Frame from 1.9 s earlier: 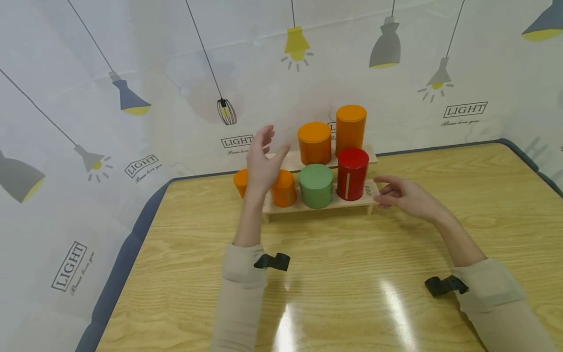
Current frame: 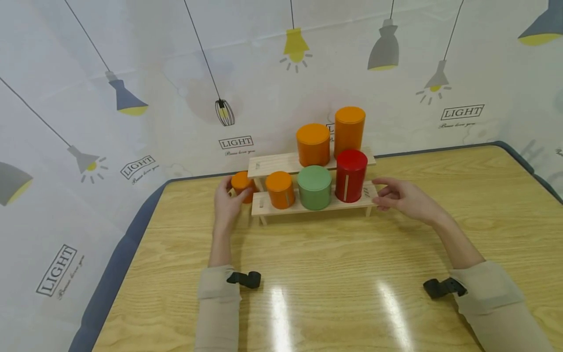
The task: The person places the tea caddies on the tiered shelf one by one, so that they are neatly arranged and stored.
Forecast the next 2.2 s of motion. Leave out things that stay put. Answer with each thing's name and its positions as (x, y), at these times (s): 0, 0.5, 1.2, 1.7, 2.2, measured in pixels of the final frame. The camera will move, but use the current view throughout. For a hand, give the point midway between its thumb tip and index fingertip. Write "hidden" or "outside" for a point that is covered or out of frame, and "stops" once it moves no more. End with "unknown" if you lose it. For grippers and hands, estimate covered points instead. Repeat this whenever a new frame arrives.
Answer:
small orange tea caddy: (243, 187) (239, 188) (228, 168) (249, 164) (257, 159)
left hand: (247, 181) (241, 180) (230, 163) (249, 157) (258, 153)

